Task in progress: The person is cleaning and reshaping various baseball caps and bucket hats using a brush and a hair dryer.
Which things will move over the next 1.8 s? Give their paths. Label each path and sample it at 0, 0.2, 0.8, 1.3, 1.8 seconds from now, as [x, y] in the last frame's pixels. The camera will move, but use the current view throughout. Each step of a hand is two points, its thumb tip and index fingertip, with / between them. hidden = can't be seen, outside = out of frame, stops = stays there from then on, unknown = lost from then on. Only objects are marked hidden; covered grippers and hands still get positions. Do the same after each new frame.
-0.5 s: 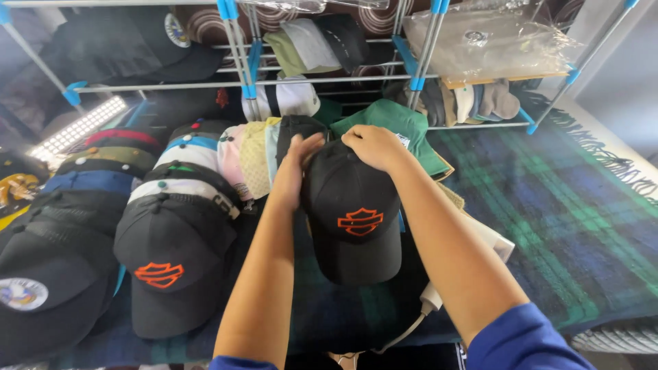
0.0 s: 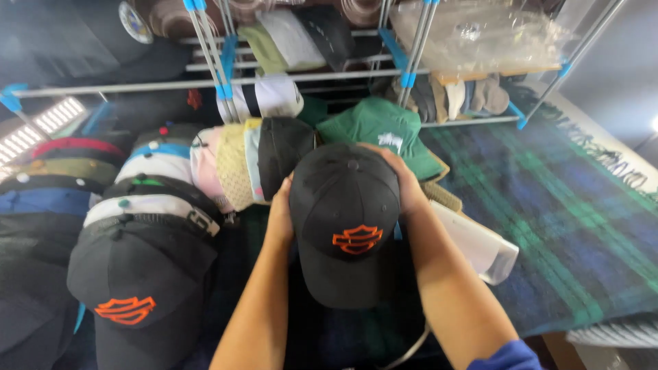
black cap with orange logo: [350, 222] [348, 222] [346, 221] [348, 213] [349, 208]
left hand: [293, 174]/[310, 162] [291, 177]/[302, 170] [297, 220]/[291, 178] [299, 213]/[289, 170] [305, 216]/[287, 162]
right hand: [383, 152]/[356, 143] [387, 155]/[364, 146] [394, 214]/[370, 165] [395, 194]/[377, 152] [394, 171]/[385, 158]

